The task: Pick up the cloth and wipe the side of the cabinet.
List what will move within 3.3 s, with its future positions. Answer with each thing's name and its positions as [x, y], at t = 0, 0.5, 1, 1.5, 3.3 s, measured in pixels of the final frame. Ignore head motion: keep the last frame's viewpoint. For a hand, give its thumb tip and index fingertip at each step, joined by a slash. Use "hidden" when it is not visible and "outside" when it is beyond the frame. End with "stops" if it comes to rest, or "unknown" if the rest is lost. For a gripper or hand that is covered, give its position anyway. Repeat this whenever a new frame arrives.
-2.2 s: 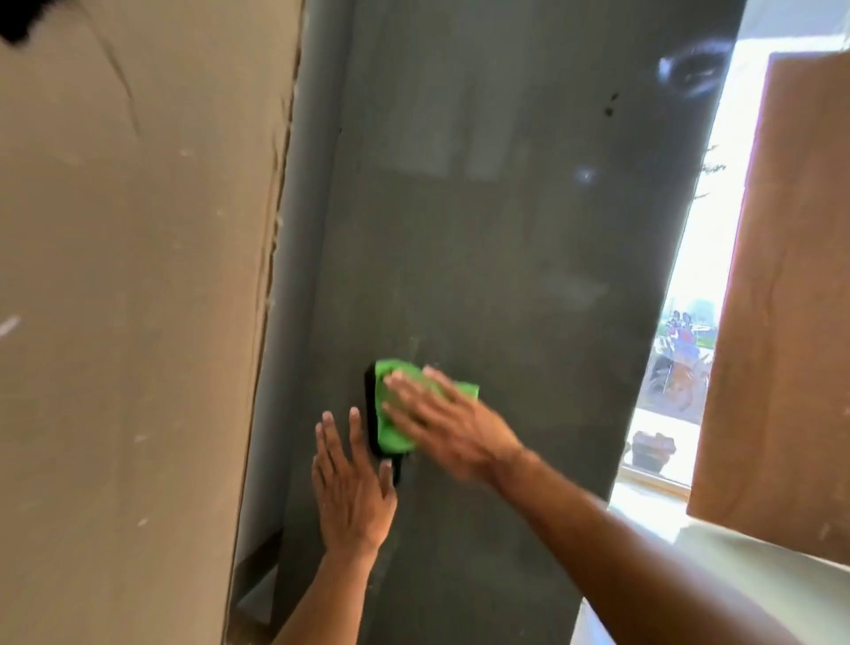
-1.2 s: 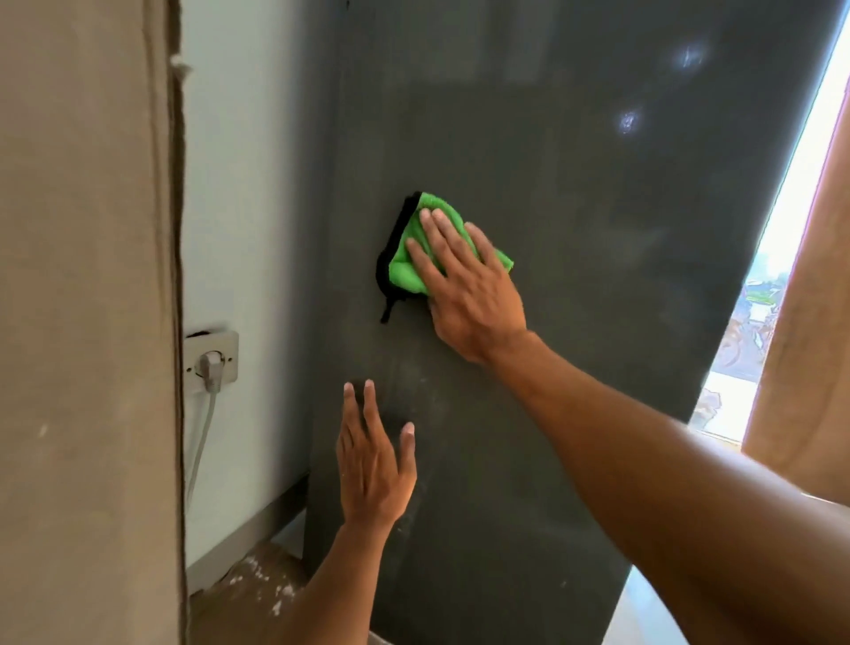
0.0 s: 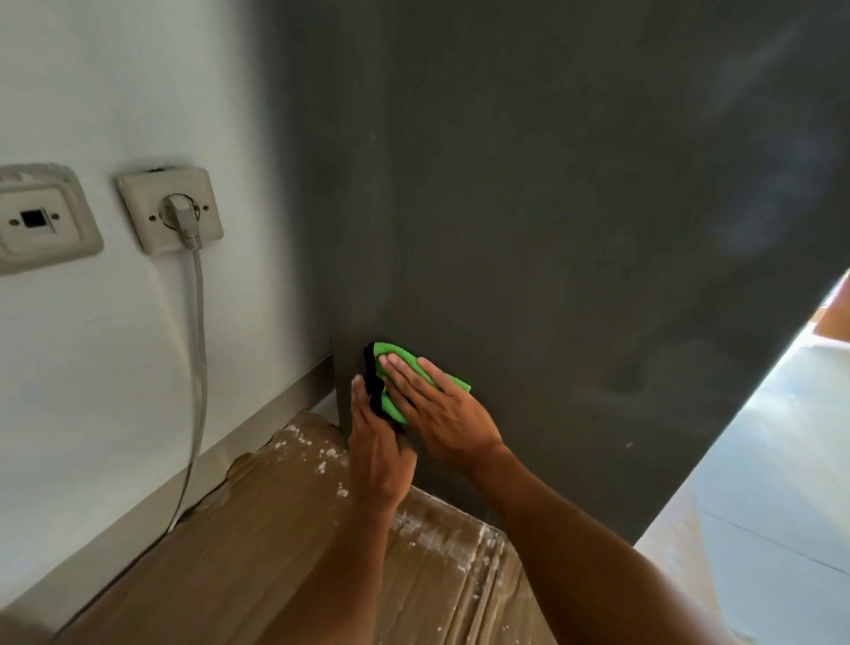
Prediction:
green cloth with black trim: [408, 384] [411, 439] [412, 467] [418, 486] [693, 284]
left hand: [412, 417]/[362, 381] [410, 469]/[364, 411] [415, 496]/[367, 439] [407, 510]/[368, 446] [536, 319]/[487, 263]
right hand: [401, 415]/[383, 369] [409, 468]/[387, 429] [414, 498]/[384, 462] [411, 513]/[391, 480] [741, 313]/[666, 274]

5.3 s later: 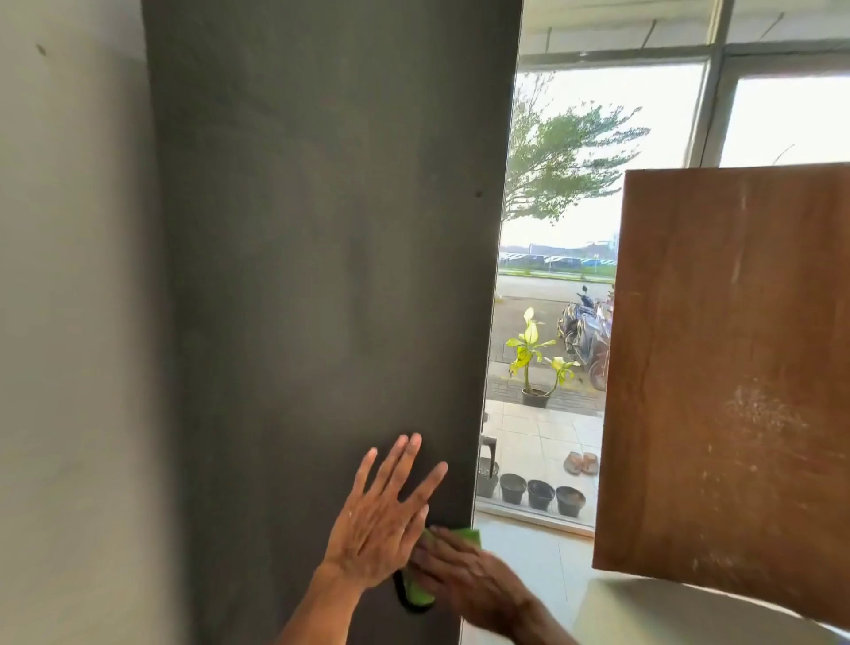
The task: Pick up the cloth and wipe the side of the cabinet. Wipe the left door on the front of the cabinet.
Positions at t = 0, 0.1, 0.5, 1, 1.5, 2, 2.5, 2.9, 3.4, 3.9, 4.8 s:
green cloth with black trim: hidden hidden [445, 338] [462, 287] outside [520, 19] [532, 14] [531, 28] [535, 57] [526, 80] [506, 159]

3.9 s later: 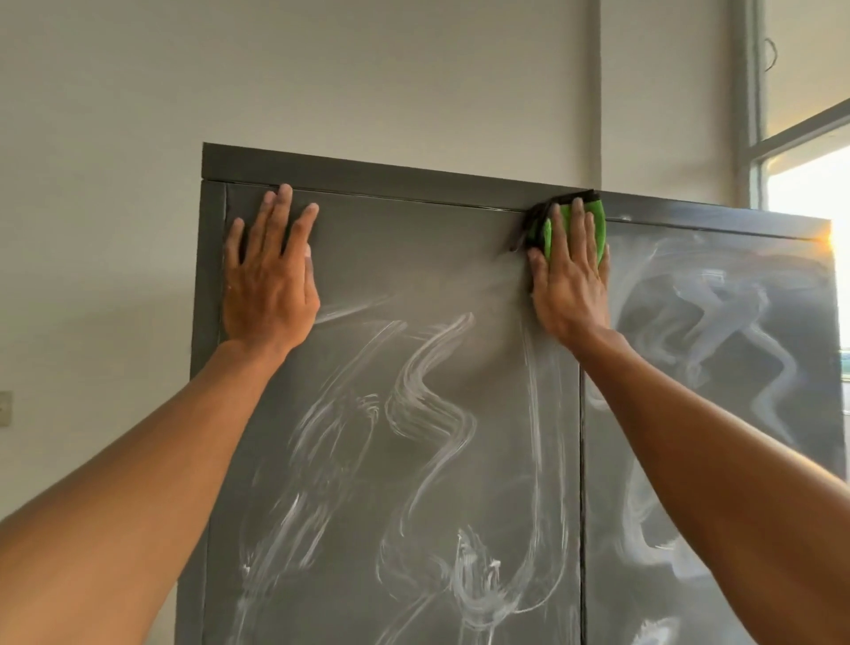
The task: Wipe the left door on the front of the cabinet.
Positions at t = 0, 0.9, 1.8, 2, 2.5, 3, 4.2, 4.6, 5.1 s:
green cloth with black trim: [568, 233] [510, 367] [525, 299] [506, 479] [520, 509] [510, 506] [323, 309] [346, 305] [390, 337]
left hand: [296, 245]/[301, 203] [300, 257]/[304, 215] [358, 358]/[359, 314] [386, 395]/[379, 353] [441, 456]/[425, 422] [488, 504]/[478, 475] [371, 321]/[330, 269] [396, 327]/[369, 269] [428, 369]/[417, 309]
right hand: [538, 250]/[561, 208] [500, 405]/[477, 364] [509, 335]/[499, 287] [510, 519]/[473, 476] [526, 554]/[481, 504] [529, 517]/[525, 479] [440, 576]/[474, 478] [441, 581]/[474, 481] [447, 574]/[475, 481]

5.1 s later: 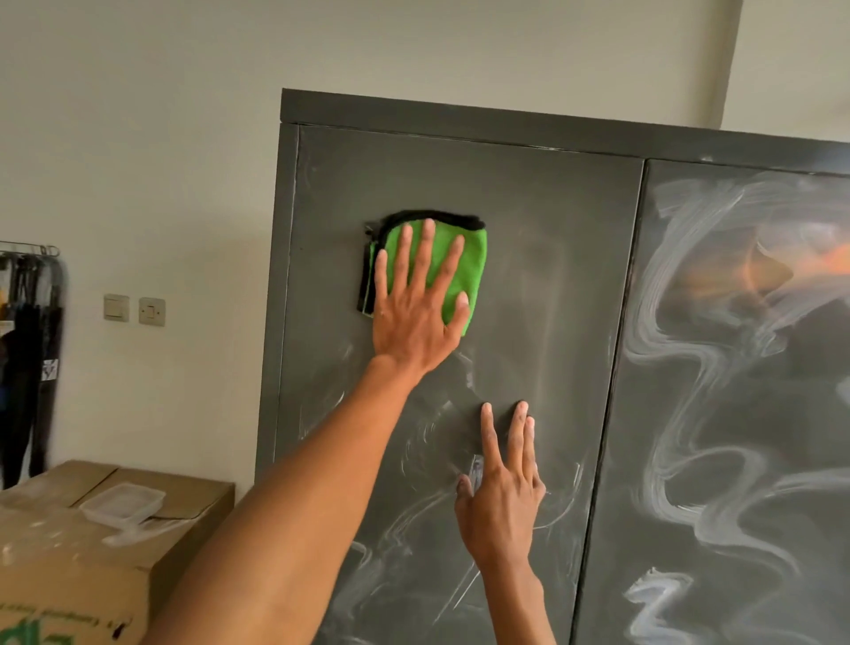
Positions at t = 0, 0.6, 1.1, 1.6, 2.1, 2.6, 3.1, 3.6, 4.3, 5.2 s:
green cloth with black trim: [428, 269] [415, 270] [376, 266] [324, 321] [406, 416] [480, 414] [473, 431] [363, 430] [298, 494] [316, 451]
left hand: [461, 302]/[454, 244] [438, 289]/[424, 229] [419, 292]/[393, 236] [379, 361]/[357, 309] [436, 458]/[434, 401] [510, 447]/[507, 396] [504, 466]/[496, 411] [407, 442]/[358, 401] [339, 517]/[311, 464] [347, 491]/[331, 430]
right hand: [459, 479]/[492, 406] [462, 478]/[492, 408] [488, 447]/[511, 388] [476, 435]/[508, 388] [472, 432]/[507, 387] [548, 442]/[549, 398] [542, 454]/[549, 401] [524, 452]/[543, 400] [411, 447]/[420, 398] [375, 479]/[379, 424]

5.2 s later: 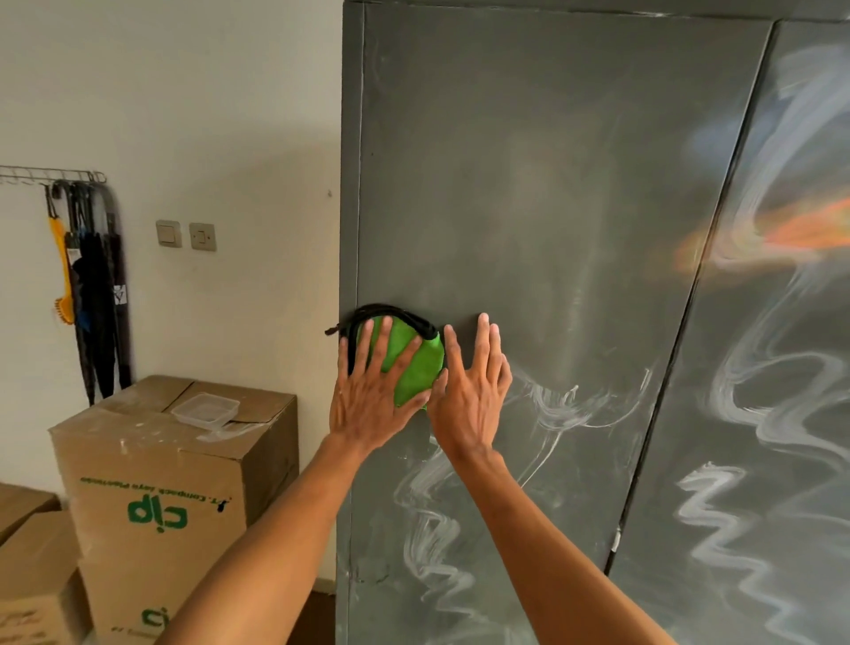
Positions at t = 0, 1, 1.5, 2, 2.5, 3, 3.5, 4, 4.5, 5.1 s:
green cloth with black trim: [393, 358] [442, 378] [535, 386] [581, 389] [610, 370] [614, 363] [617, 288] [660, 208] [676, 143] [668, 183]
left hand: [424, 393]/[405, 339] [484, 400]/[462, 351] [576, 414]/[562, 360] [621, 415]/[610, 362] [638, 395]/[631, 349] [652, 382]/[636, 329] [649, 319]/[651, 264] [690, 251]/[701, 189] [711, 184]/[717, 116] [701, 217]/[709, 149]
right hand: [450, 382]/[453, 332] [505, 387]/[499, 342] [611, 394]/[605, 347] [659, 389]/[650, 344] [641, 386]/[632, 369] [665, 365]/[663, 332] [675, 348]/[661, 333] [689, 333]/[679, 305] [688, 313]/[692, 276] [689, 317]/[695, 276]

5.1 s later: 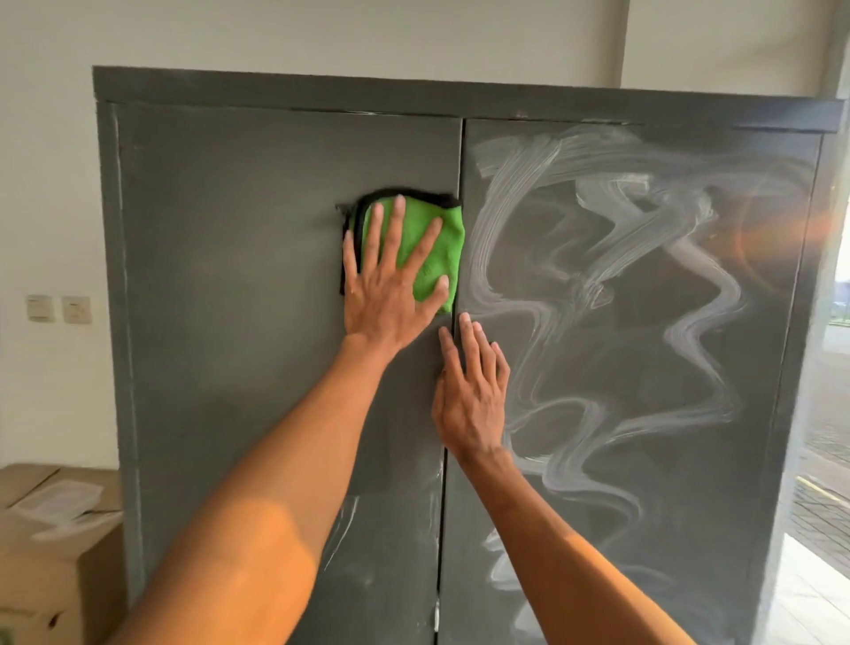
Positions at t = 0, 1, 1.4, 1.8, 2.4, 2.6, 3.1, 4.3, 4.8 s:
green cloth with black trim: [404, 250] [387, 447] [384, 514] [384, 546] outside outside outside [395, 575] [406, 426]
left hand: [441, 279]/[431, 220] [421, 467]/[408, 423] [420, 533]/[408, 491] [417, 564]/[407, 525] outside/[408, 628] outside/[409, 635] outside/[415, 624] [428, 588]/[427, 556] [439, 445]/[438, 404]
right hand: [454, 371]/[452, 332] [441, 478]/[442, 449] [438, 523]/[436, 504] [437, 559]/[441, 529] [453, 630]/[433, 588] [454, 634]/[432, 592] [446, 621]/[439, 590] [447, 573]/[458, 541] [458, 440]/[463, 405]

